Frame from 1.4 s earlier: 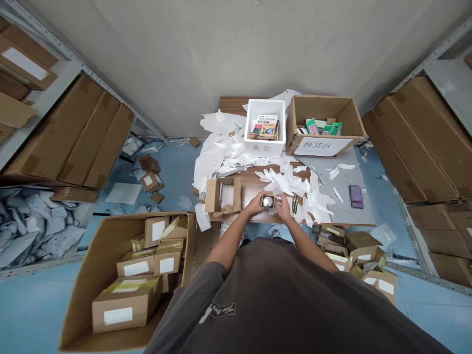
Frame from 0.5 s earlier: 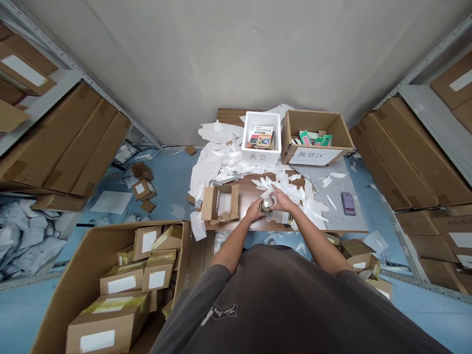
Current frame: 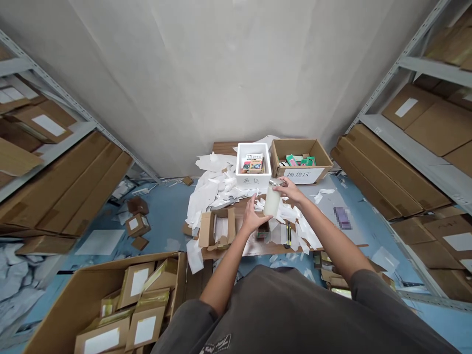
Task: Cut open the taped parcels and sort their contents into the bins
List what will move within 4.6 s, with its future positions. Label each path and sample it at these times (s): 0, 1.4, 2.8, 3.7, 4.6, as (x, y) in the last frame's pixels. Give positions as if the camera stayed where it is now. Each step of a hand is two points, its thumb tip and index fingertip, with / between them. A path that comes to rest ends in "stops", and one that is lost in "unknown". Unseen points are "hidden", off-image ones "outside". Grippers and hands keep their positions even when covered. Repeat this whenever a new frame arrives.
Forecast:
pale green tumbler: (272, 201) (267, 186) (266, 183) (265, 194) (265, 223)
left hand: (271, 217)/(255, 194) (271, 195)/(254, 161) (273, 198)/(251, 162) (270, 202)/(250, 169) (264, 214)/(266, 197)
right hand: (271, 189)/(276, 182) (266, 205)/(271, 173) (262, 204)/(275, 170) (262, 216)/(271, 182) (267, 237)/(266, 211)

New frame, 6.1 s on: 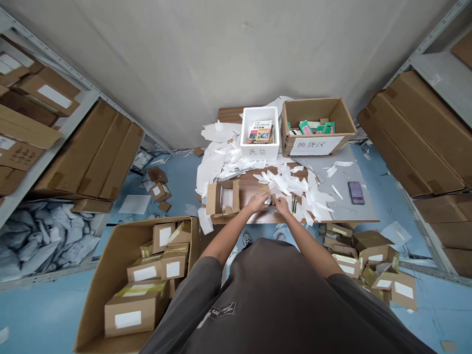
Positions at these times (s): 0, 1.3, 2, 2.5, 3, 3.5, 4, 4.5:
green and pink product box: (270, 204) (267, 204) (266, 200) (264, 194) (262, 172) (289, 128) (314, 116) (318, 129)
left hand: (269, 207)/(273, 196) (265, 209)/(265, 202) (266, 205)/(259, 192) (265, 203)/(258, 190) (260, 187)/(252, 169) (291, 143)/(283, 124) (316, 122)/(310, 112) (309, 125)/(305, 115)
right hand: (271, 196)/(275, 202) (270, 209)/(273, 202) (267, 204)/(270, 189) (263, 201)/(268, 188) (260, 183)/(263, 166) (292, 138)/(299, 121) (319, 117)/(323, 112) (314, 124)/(317, 118)

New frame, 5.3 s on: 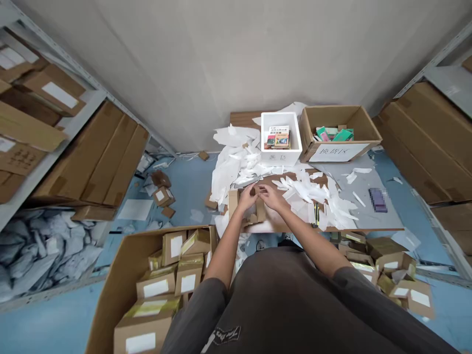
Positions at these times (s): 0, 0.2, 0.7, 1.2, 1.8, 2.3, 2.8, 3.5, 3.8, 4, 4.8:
small open cardboard box: (246, 206) (248, 205) (249, 207) (271, 200) outside outside hidden hidden hidden hidden hidden
small yellow-taped parcel: (189, 278) (189, 278) (189, 278) (189, 278) (189, 278) (189, 278) (189, 278) (189, 278) (189, 278) (189, 278) (197, 267)
left hand: (258, 193)/(257, 182) (248, 215)/(247, 205) (247, 227)/(246, 225) (271, 221)/(270, 221) (447, 290)/(448, 289) outside (416, 267)/(426, 251) (242, 296)/(226, 280) (202, 338)/(171, 338) (206, 322)/(177, 320) (210, 274)/(186, 271)
right hand: (259, 194)/(256, 186) (255, 214)/(250, 213) (255, 223)/(253, 215) (281, 226)/(284, 224) (471, 311)/outside outside (467, 292)/(470, 277) (258, 274)/(248, 258) (209, 303)/(184, 297) (204, 295)/(176, 294) (215, 259)/(194, 269)

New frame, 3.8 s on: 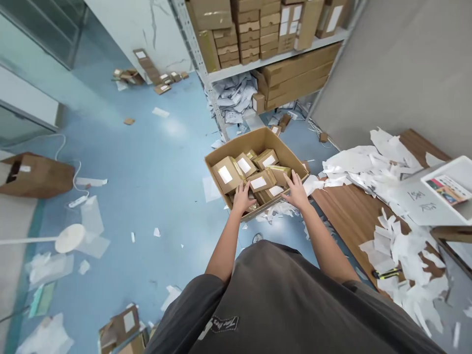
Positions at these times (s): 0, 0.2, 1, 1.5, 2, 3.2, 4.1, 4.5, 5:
small yellow-taped parcel: (260, 183) (260, 183) (265, 177) (265, 174) (294, 171) (369, 215) (384, 218) (383, 222) (385, 224)
left hand: (255, 200)/(249, 181) (258, 200)/(252, 180) (263, 189)/(258, 172) (262, 186)/(260, 167) (281, 182)/(293, 160) (351, 211)/(365, 198) (369, 214)/(374, 212) (378, 213)/(380, 204) (383, 211)/(386, 201)
right hand: (282, 193)/(284, 173) (275, 188)/(271, 169) (275, 187)/(263, 176) (278, 183)/(265, 169) (300, 189)/(297, 167) (357, 226)/(375, 221) (381, 228)/(382, 223) (398, 231)/(403, 229) (402, 227)/(406, 223)

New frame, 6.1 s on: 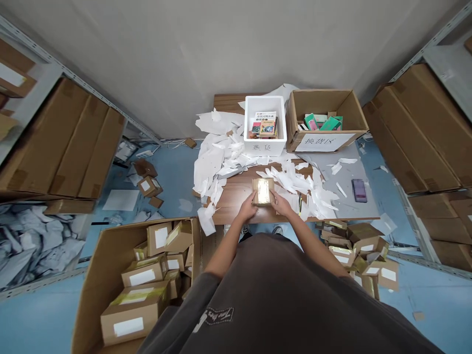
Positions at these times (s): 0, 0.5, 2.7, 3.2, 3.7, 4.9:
small yellow-taped parcel: (263, 192) (260, 197) (261, 195) (261, 195) (263, 196) (256, 199)
yellow and black utility knife: (300, 204) (300, 204) hidden hidden hidden (276, 188)
left hand: (257, 205)/(256, 188) (255, 197)/(248, 184) (263, 211)/(255, 185) (262, 210)/(255, 185) (263, 211)/(257, 185) (263, 213)/(266, 200)

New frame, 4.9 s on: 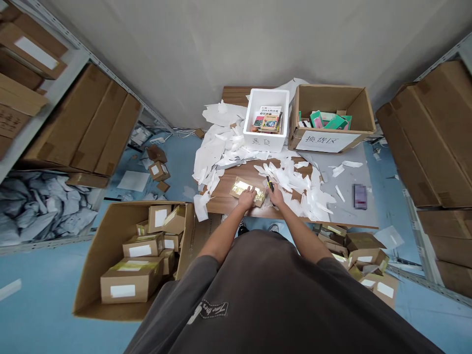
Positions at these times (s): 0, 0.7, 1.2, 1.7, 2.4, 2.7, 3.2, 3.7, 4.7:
yellow and black utility knife: (270, 184) (266, 199) (269, 204) (267, 202) (267, 201) (266, 202) (266, 201) (267, 202) (268, 189)
left hand: (253, 206)/(258, 194) (256, 209)/(255, 189) (254, 206)/(257, 191) (254, 194)/(256, 182) (253, 195)/(254, 184) (253, 194)/(254, 184) (252, 194)/(254, 184) (253, 194)/(254, 184) (240, 193)/(240, 184)
right hand: (267, 188)/(270, 184) (270, 201)/(270, 203) (270, 204)/(273, 209) (270, 204)/(270, 206) (268, 206)/(272, 203) (267, 207)/(271, 205) (266, 206)/(270, 203) (268, 205)/(272, 205) (259, 188)/(267, 189)

